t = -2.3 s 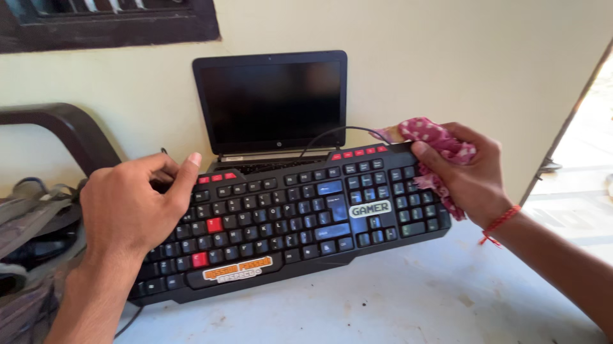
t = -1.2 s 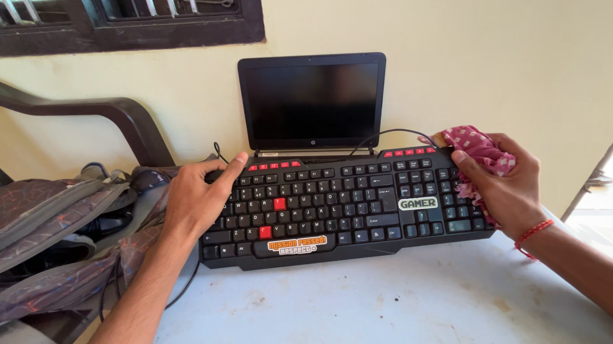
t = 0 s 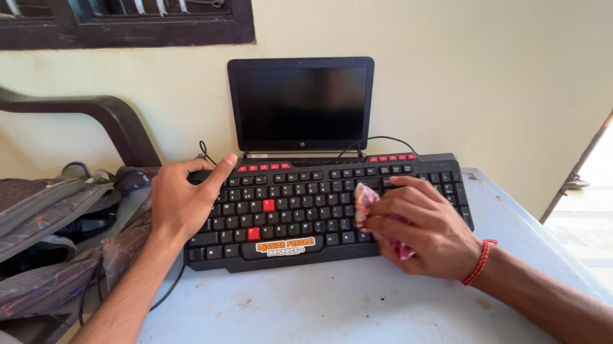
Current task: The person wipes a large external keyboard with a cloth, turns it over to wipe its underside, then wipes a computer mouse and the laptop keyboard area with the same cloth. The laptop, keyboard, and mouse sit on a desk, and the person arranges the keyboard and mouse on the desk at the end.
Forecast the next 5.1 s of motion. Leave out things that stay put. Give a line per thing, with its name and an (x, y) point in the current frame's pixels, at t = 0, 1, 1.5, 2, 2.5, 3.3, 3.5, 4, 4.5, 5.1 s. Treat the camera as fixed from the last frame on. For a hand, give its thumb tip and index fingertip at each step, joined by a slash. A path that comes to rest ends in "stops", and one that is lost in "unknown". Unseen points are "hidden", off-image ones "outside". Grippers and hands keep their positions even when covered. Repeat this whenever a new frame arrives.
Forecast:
black external keyboard with red keys: (326, 207) (330, 205) (333, 207) (333, 205) (335, 205) (335, 205) (334, 204) (336, 206) (335, 206) (340, 208)
pink patterned cloth: (377, 216) (389, 211) (379, 214) (379, 209) (385, 207) (380, 210) (386, 209) (381, 211) (327, 219) (318, 215)
left hand: (233, 159)/(224, 178) (235, 157)/(226, 179) (236, 157)/(226, 180) (234, 157)/(224, 183) (234, 158)/(226, 185) (196, 151)/(215, 179) (198, 154)/(215, 180) (215, 158)/(215, 184) (224, 162)/(224, 174) (224, 166)/(229, 179)
right hand: (377, 236)/(368, 228) (396, 224)/(382, 218) (390, 235)/(367, 222) (398, 237)/(363, 221) (403, 229)/(376, 221) (406, 228)/(374, 224) (407, 218)/(385, 218) (403, 228)/(377, 225) (350, 254)/(323, 228) (319, 243)/(304, 219)

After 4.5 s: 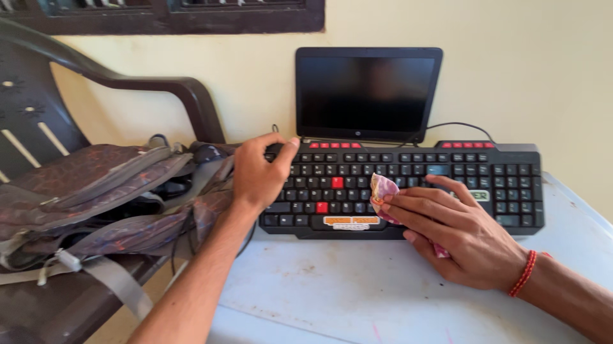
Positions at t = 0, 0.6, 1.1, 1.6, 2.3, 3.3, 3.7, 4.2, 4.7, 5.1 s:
black external keyboard with red keys: (395, 190) (398, 193) (398, 194) (403, 192) (397, 194) (393, 194) (392, 196) (390, 192) (383, 195) (391, 199)
pink patterned cloth: (389, 200) (380, 196) (361, 189) (347, 198) (322, 196) (296, 229) (289, 232) (301, 221) (319, 218) (280, 240)
left hand: (295, 139)/(292, 151) (294, 144)/(295, 156) (279, 130)/(297, 152) (271, 125)/(296, 153) (268, 144)/(297, 155) (268, 142)/(294, 152) (266, 144)/(295, 154) (264, 142)/(292, 151) (271, 138)/(291, 158) (274, 139)/(291, 157)
right hand: (408, 236)/(385, 207) (378, 222)/(367, 198) (363, 239)/(344, 199) (377, 237)/(345, 215) (325, 222)/(321, 171) (319, 249)/(279, 234) (313, 260)/(267, 238) (320, 245)/(289, 220) (330, 242)/(315, 221) (303, 270)/(270, 256)

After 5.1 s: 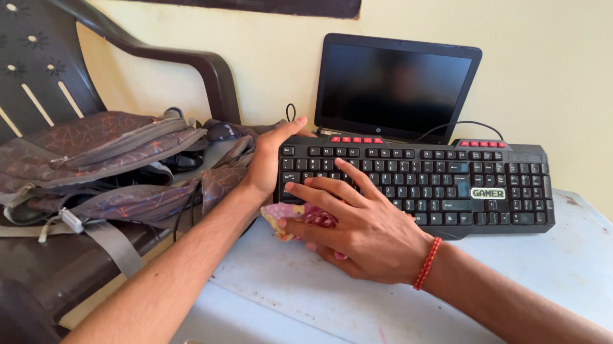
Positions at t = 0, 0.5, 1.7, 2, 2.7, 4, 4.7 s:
black external keyboard with red keys: (416, 188) (409, 181) (421, 189) (421, 189) (421, 189) (433, 197) (432, 195)
pink patterned cloth: (299, 219) (325, 210) (342, 216) (342, 215) (340, 216) (350, 211) (395, 215)
left hand: (299, 118)/(313, 138) (299, 117)/(313, 140) (305, 201)/(306, 197) (299, 224)/(306, 212) (300, 226)/(301, 213) (287, 203)/(299, 202) (286, 210)/(301, 203)
right hand: (318, 251)/(288, 233) (342, 229)/(322, 216) (334, 233)/(321, 211) (334, 233)/(319, 207) (334, 235)/(315, 208) (356, 218)/(339, 211) (397, 226)/(383, 219)

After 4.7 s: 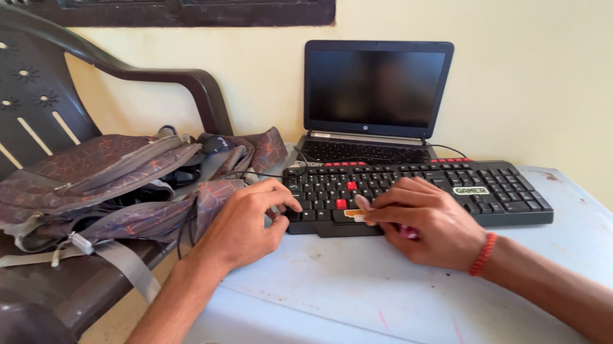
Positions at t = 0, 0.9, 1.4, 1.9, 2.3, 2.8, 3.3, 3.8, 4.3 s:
black external keyboard with red keys: (415, 195) (406, 197) (409, 195) (409, 195) (410, 196) (410, 194) (406, 193) (398, 194) (398, 197)
pink patterned cloth: (383, 217) (410, 216) (360, 215) (361, 219) (372, 224) (432, 225) (488, 217) (472, 213) (447, 200)
left hand: (281, 219)/(294, 212) (358, 180)/(352, 161) (362, 177)/(355, 159) (359, 178)/(351, 161) (353, 179)/(354, 165) stops
right hand: (385, 227)/(372, 221) (388, 229)/(389, 219) (345, 230)/(338, 224) (349, 232)/(342, 226) (362, 232)/(354, 225) (411, 234)/(407, 226) (468, 225)/(462, 218) (454, 219)/(450, 211) (434, 207)/(424, 199)

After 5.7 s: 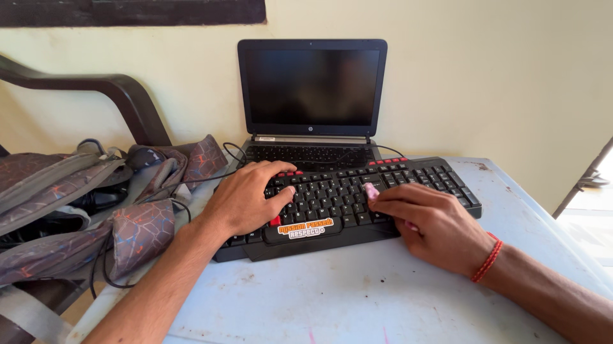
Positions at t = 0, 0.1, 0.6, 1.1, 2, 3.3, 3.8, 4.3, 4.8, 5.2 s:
black external keyboard with red keys: (349, 204) (351, 204) (338, 201) (334, 205) (341, 205) stops
pink patterned cloth: (378, 200) (376, 199) (397, 164) (392, 166) (404, 156) (461, 193) (457, 193) (425, 167) (424, 165) (466, 198)
left hand: (290, 191)/(291, 169) (291, 192)/(288, 163) (301, 189)/(278, 172) (300, 189)/(276, 177) (317, 169)/(299, 194) (315, 170)/(298, 190) stops
right hand: (406, 220)/(375, 206) (403, 223)/(374, 209) (404, 183)/(396, 164) (419, 190)/(387, 162) (416, 161)/(402, 159) (448, 162)/(415, 156) (432, 159)/(411, 158) (427, 167)/(406, 160) (427, 165)/(406, 159) (429, 159)/(420, 157)

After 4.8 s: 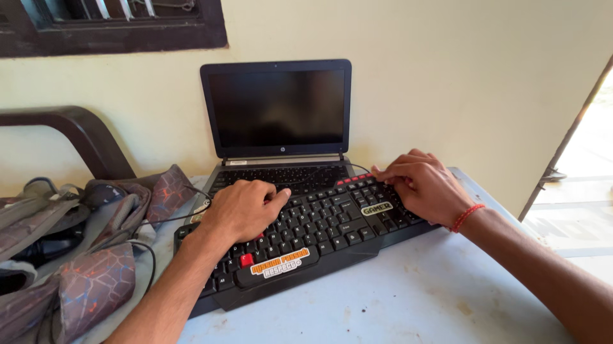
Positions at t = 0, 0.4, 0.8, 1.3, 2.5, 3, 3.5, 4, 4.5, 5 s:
black external keyboard with red keys: (317, 226) (316, 226) (315, 226) (314, 226) (309, 226) (309, 221) (304, 220) (307, 204) (339, 183) (328, 184)
pink patterned cloth: (397, 182) (441, 212) (439, 217) (441, 220) (405, 203) (374, 184) (391, 174) (442, 194) (420, 163) (255, 174)
left hand: (286, 192)/(268, 217) (284, 193)/(266, 218) (282, 193)/(266, 216) (279, 191)/(265, 214) (272, 194)/(260, 216) (277, 193)/(274, 192) (273, 181)/(286, 198) (159, 119)/(261, 163) (215, 153)/(251, 158) (195, 147)/(223, 160)
right hand: (400, 182)/(379, 177) (402, 175)/(393, 173) (402, 173)/(395, 175) (416, 174)/(414, 194) (371, 222)/(369, 173) (376, 244)/(371, 182) (384, 207)/(391, 173) (406, 161)/(423, 160) (417, 163)/(409, 133) (249, 179)/(244, 162)

